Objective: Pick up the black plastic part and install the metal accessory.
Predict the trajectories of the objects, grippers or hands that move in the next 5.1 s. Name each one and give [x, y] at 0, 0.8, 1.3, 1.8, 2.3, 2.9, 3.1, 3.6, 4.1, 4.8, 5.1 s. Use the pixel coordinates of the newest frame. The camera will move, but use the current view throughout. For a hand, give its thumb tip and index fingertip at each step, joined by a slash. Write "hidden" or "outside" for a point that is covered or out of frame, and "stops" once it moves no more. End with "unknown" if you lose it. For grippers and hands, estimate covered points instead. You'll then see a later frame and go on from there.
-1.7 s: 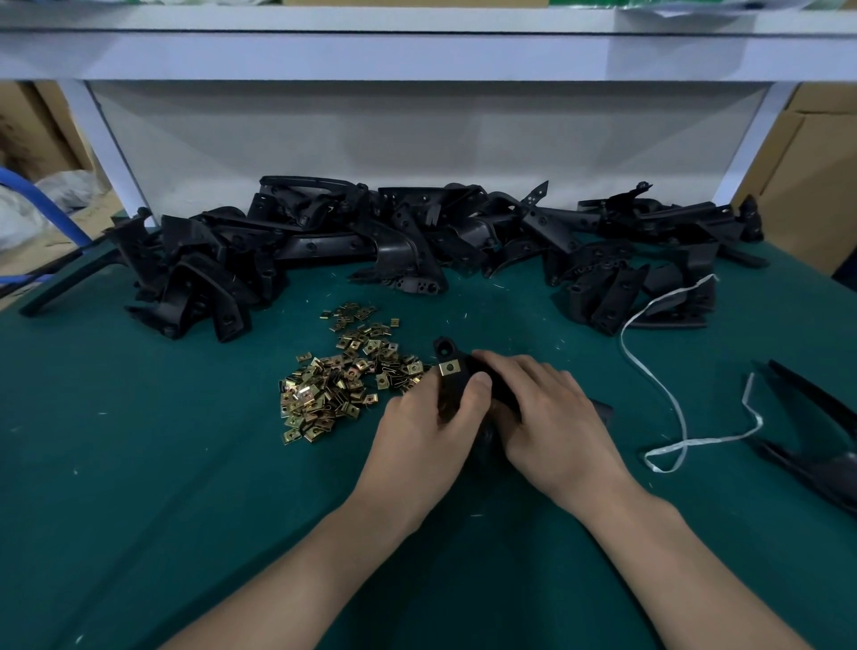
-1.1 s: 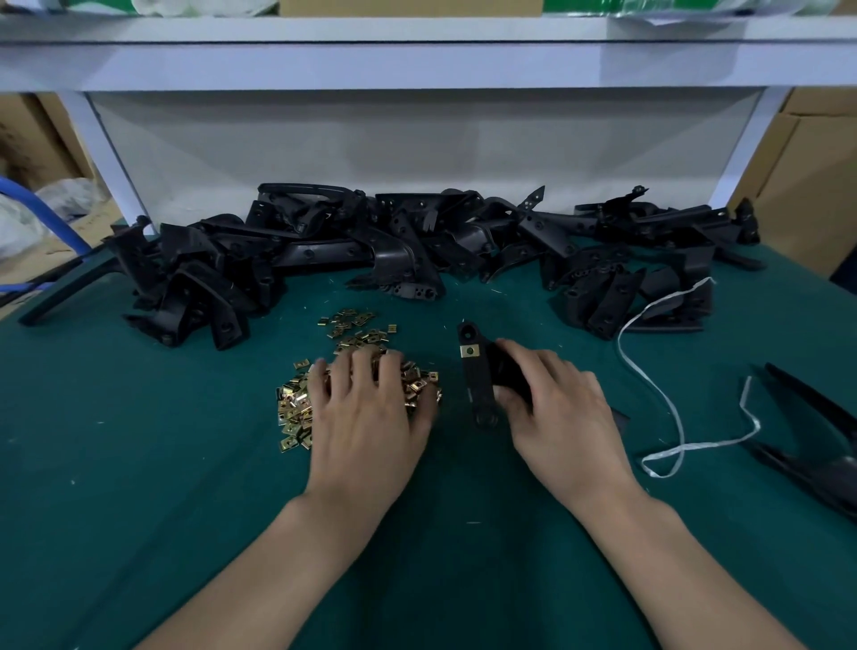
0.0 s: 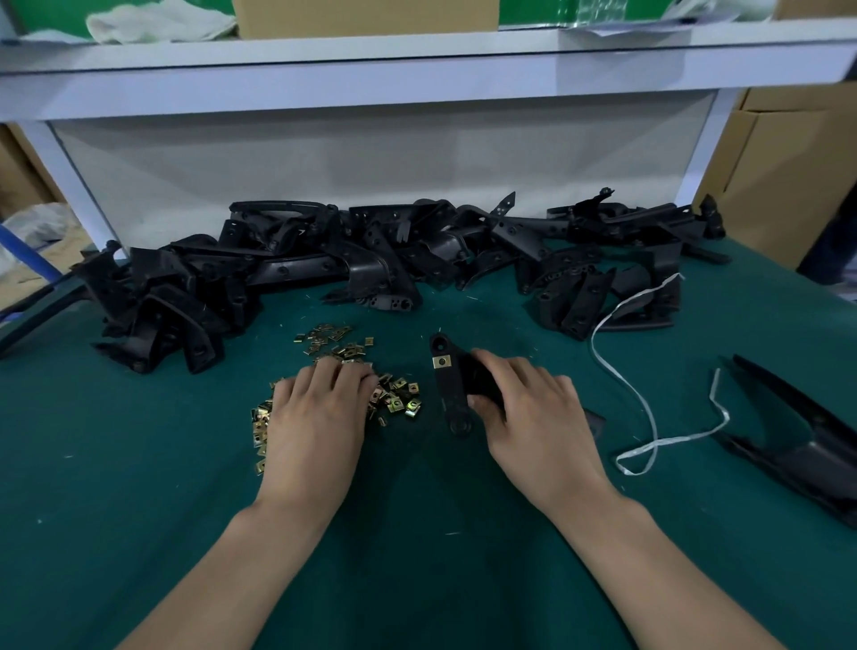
small brass clip: hidden hidden [376, 366] [356, 356] [364, 364] [349, 363] [351, 353] [396, 364] [392, 362] [394, 361] [400, 363]
left hand: [362, 386]/[354, 384] [369, 379]/[368, 376] [368, 375]/[381, 357] [351, 368]/[363, 338] [365, 370]/[367, 366] [361, 363]/[361, 361] [350, 359]/[363, 342] [387, 373]/[400, 374] [388, 366]/[400, 375] [389, 369]/[399, 378] [394, 372]/[399, 376]

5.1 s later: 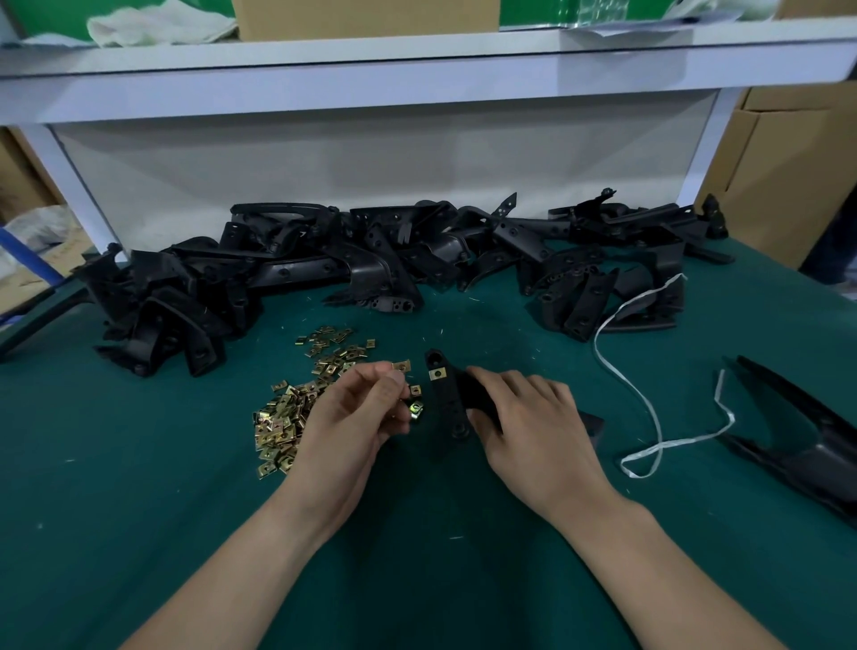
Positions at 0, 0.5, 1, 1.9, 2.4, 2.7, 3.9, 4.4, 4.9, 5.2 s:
black plastic bracket: [463, 391] [467, 391] [464, 391] [465, 391] [464, 392] [466, 390] [476, 379] [476, 379] [473, 381] [449, 365]
small brass clip: [402, 366] [454, 401] [437, 396] [385, 373] [388, 367] [398, 373] [441, 397] [445, 402] [444, 405] [428, 395]
left hand: [396, 375]/[401, 379] [449, 412]/[448, 400] [436, 409]/[433, 407] [376, 368]/[393, 361] [374, 371]/[395, 362] [391, 383]/[400, 363] [429, 407]/[439, 390] [432, 411]/[443, 392] [435, 413]/[442, 395] [415, 386]/[432, 367]
right hand: [471, 408]/[470, 364] [471, 406]/[472, 363] [469, 407]/[470, 364] [472, 405]/[470, 364] [472, 406]/[469, 365] [472, 404]/[469, 362] [480, 396]/[481, 351] [480, 394]/[481, 350] [480, 398]/[478, 352] [458, 386]/[465, 340]

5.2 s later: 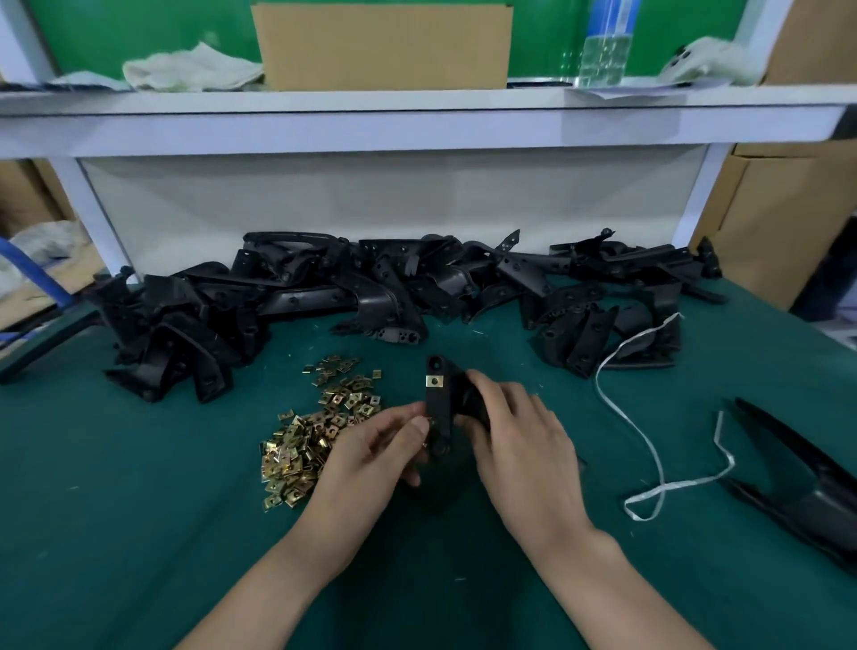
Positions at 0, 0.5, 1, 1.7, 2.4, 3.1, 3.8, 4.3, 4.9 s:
black plastic bracket: [455, 399] [441, 387] [439, 391] [435, 394] [430, 398] [440, 395] [450, 336] [461, 448] [474, 453]
small brass clip: [436, 431] [411, 415] [409, 418] [408, 424] [415, 426] [424, 414] [448, 304] [420, 407] [429, 414]
left hand: [424, 422]/[440, 404] [452, 420]/[434, 444] [443, 406]/[430, 445] [443, 412]/[423, 462] [436, 420]/[430, 460] [454, 426]/[441, 444] [404, 408]/[379, 357] [415, 449]/[416, 395] [414, 460]/[432, 417]
right hand: [464, 421]/[471, 375] [450, 404]/[461, 361] [451, 409]/[461, 363] [447, 409]/[454, 366] [441, 414]/[447, 371] [451, 407]/[456, 367] [466, 340]/[461, 385] [446, 421]/[448, 466] [475, 429]/[453, 395]

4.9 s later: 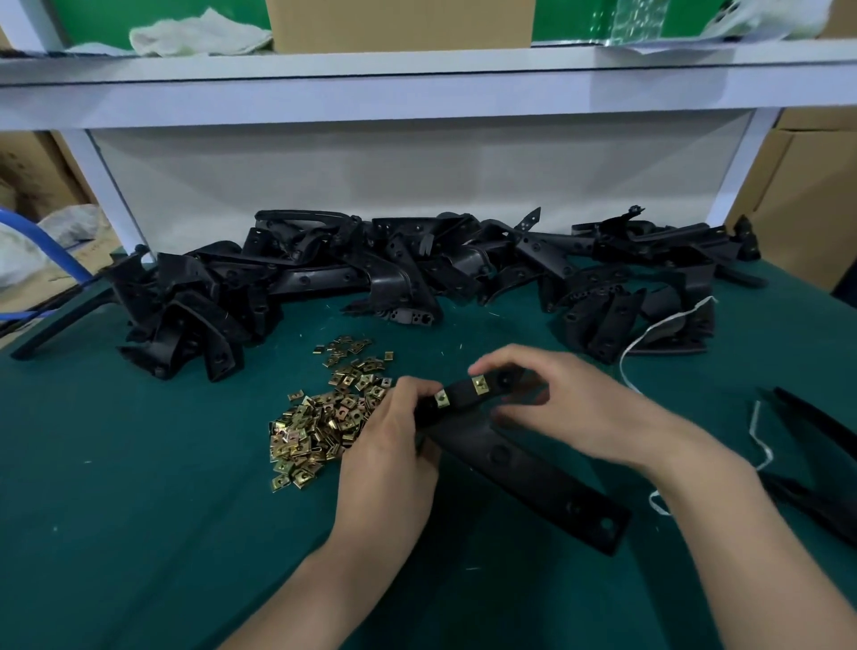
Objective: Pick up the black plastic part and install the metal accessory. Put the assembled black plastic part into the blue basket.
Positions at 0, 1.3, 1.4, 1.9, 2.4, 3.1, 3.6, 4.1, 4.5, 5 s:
black plastic bracket: [489, 440] [453, 363] [452, 363] [521, 429] hidden hidden hidden hidden hidden hidden
black plastic bracket: [179, 326] [179, 326] [179, 326] [179, 326] [179, 326] [179, 326] [179, 326] [179, 326] [190, 314] [176, 293]
left hand: [425, 445]/[445, 401] [445, 407]/[436, 375] [445, 406]/[436, 376] [474, 434]/[483, 400] outside [510, 521]/[476, 459] [379, 454]/[348, 385] [250, 350]/[215, 321] [213, 341]/[208, 327] [143, 268]/[133, 271]
right hand: [490, 415]/[468, 379] [463, 405]/[458, 373] [463, 403]/[458, 370] [495, 474]/[515, 440] outside [606, 535]/[601, 466] [371, 407]/[392, 366] [274, 441]/[306, 374] [283, 435]/[296, 408] [299, 398]/[305, 394]

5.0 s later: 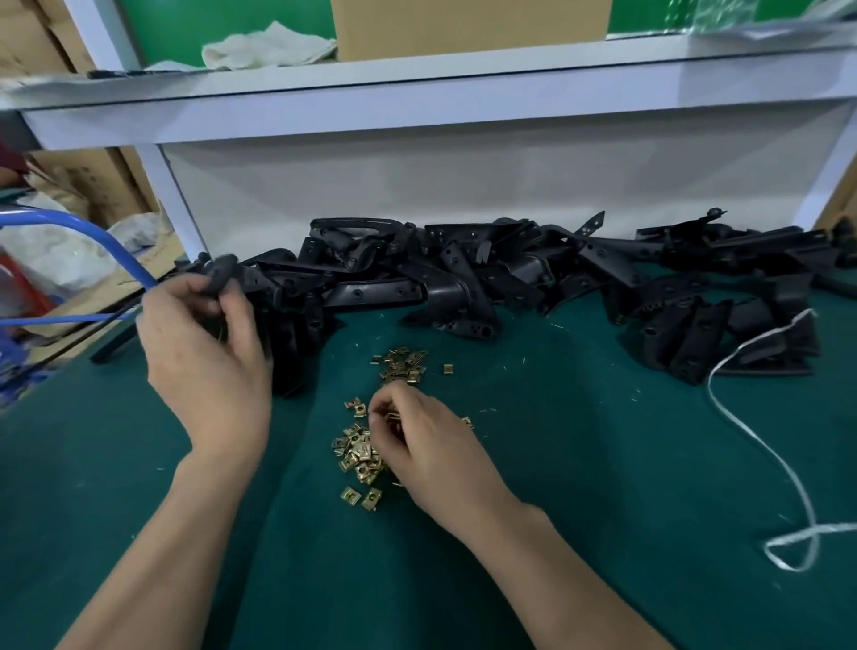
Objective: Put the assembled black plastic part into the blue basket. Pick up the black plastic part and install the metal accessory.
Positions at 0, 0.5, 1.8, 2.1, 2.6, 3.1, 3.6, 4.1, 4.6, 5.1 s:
black plastic bracket: [248, 306] [415, 287] [566, 387] [559, 401] [590, 338] [562, 353] [564, 404] stops
handful of brass clips: hidden hidden hidden hidden hidden [430, 386] [425, 386] [384, 360] [361, 368] [368, 368]
left hand: [220, 281]/[210, 284] [315, 284]/[325, 298] [477, 420]/[445, 404] [475, 416]/[457, 413] [470, 404]/[450, 411] [447, 383]/[420, 380] [446, 383]/[425, 383] [410, 337]/[404, 358] [363, 325]/[372, 339] [360, 332]/[369, 345]
right hand: [367, 416]/[371, 410] [388, 402]/[379, 404] [568, 330]/[576, 376] [554, 344]/[589, 391] [572, 337]/[607, 325] [551, 371]/[556, 331] [516, 417]/[554, 352] [527, 411]/[547, 352] stops

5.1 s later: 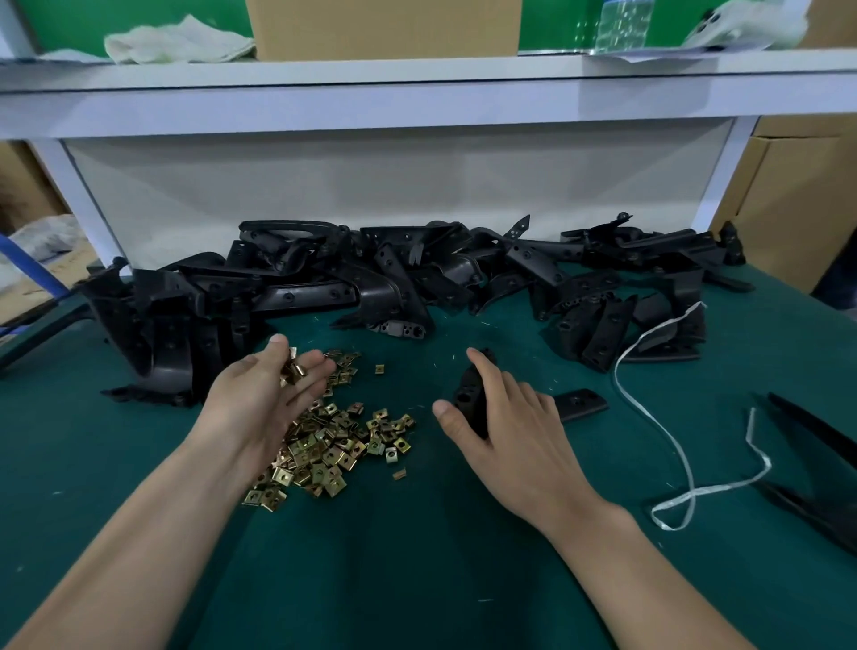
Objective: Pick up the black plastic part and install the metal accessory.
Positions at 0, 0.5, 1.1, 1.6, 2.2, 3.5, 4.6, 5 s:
black plastic bracket: [477, 394] [477, 395] [478, 394] [477, 394] [479, 399] [508, 386] [494, 397] [492, 398]
handful of brass clips: [292, 371] [288, 356] [269, 348] hidden hidden hidden [426, 423] [431, 419]
left hand: [282, 335]/[292, 348] [301, 339]/[311, 353] [287, 330]/[295, 346] [299, 355]/[313, 351] [324, 371]/[341, 371] [431, 426]/[449, 438] [414, 425]/[438, 408] [423, 424]/[433, 405]
right hand: [441, 403]/[471, 344] [443, 402]/[471, 344] [443, 403]/[471, 344] [438, 406]/[465, 348] [431, 417]/[479, 335] [455, 424]/[528, 319] [450, 437]/[503, 329] [450, 438]/[499, 331]

